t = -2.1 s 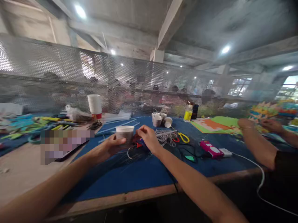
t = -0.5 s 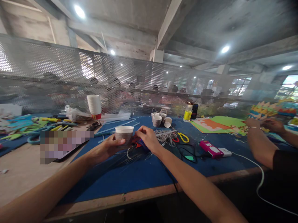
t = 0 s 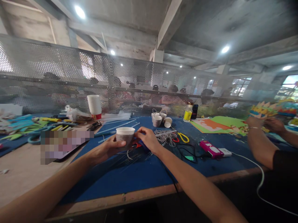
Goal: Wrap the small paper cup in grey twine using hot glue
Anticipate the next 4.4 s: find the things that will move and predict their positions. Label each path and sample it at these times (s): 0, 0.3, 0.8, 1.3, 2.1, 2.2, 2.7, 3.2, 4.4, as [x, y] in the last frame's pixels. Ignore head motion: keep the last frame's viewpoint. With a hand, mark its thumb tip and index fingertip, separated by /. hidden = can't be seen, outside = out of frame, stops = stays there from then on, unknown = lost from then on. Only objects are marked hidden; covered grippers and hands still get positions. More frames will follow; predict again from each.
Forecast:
small paper cup wrapped in twine: [125, 136] [125, 137] [126, 138] [126, 133] [128, 130] [128, 130] [126, 131] [125, 132] [121, 129]
blue hot glue gun: [141, 144] [141, 144] [141, 144] [141, 144] [141, 144] [141, 144] [141, 144] [143, 143] [148, 122]
grey twine: [136, 135] [136, 135] [136, 134] [134, 133] [134, 131] [134, 131] [131, 134] [128, 151] [128, 151]
left hand: [127, 142]/[134, 134] [127, 143]/[134, 134] [125, 140]/[135, 135] [125, 134]/[132, 130] [133, 132]/[135, 128] [132, 131]/[135, 128] [131, 131]/[135, 131] [129, 133]/[132, 130] [124, 131]/[128, 127]
right hand: [133, 133]/[136, 136] [133, 133]/[136, 136] [134, 132]/[136, 135] [132, 133]/[136, 131] [135, 132]/[135, 132] [135, 133]/[135, 132] [134, 138]/[131, 133] [143, 137]/[148, 137] [145, 126]/[148, 125]

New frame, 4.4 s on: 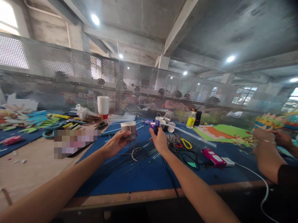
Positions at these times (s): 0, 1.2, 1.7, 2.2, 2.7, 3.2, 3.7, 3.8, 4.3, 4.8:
blue hot glue gun: [154, 126] [148, 135] stops
right hand: [150, 129]/[152, 129] [143, 138]/[146, 141] stops

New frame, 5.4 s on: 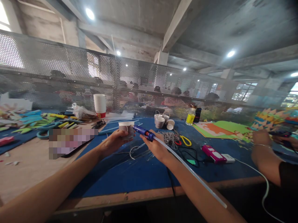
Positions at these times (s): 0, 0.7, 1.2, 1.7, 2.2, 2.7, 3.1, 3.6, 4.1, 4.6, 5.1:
blue hot glue gun: [145, 133] [147, 133] [152, 127] [147, 136] [143, 140] [144, 142] stops
grey twine: [131, 151] [131, 151] [131, 151] [131, 151] [131, 151] [130, 139] [137, 134] [141, 130] stops
left hand: [128, 133]/[133, 128] [127, 132]/[133, 127] [127, 131]/[132, 128] [127, 131]/[132, 128] [130, 130]/[134, 128] [132, 131]/[136, 129] [133, 132]/[136, 129] [133, 132]/[139, 129] stops
right hand: [141, 136]/[147, 140] [142, 136]/[148, 140] [147, 133]/[149, 136] [143, 140]/[147, 144] [140, 141]/[149, 146] [129, 138]/[134, 136] [138, 133]/[139, 134] [143, 128]/[143, 130] stops

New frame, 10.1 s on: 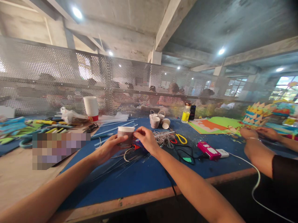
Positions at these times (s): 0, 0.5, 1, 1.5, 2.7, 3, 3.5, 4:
small paper cup wrapped in twine: [126, 136] [126, 136] [126, 136] [125, 136] [122, 132] [121, 131] [121, 132] [119, 132]
grey twine: [134, 134] [134, 134] [133, 134] [133, 133] [128, 137] [127, 137] [125, 154] [125, 154]
left hand: [128, 136]/[134, 134] [128, 136]/[134, 135] [128, 136]/[134, 134] [128, 135]/[134, 133] [127, 133]/[132, 133] [127, 135]/[132, 133] [126, 134]/[129, 132] [125, 133]/[126, 130]
right hand: [134, 133]/[135, 135] [134, 133]/[135, 135] [134, 133]/[135, 135] [134, 132]/[134, 135] [130, 139]/[126, 136] [130, 140]/[124, 136] [136, 134]/[135, 134] [135, 146]/[145, 149]

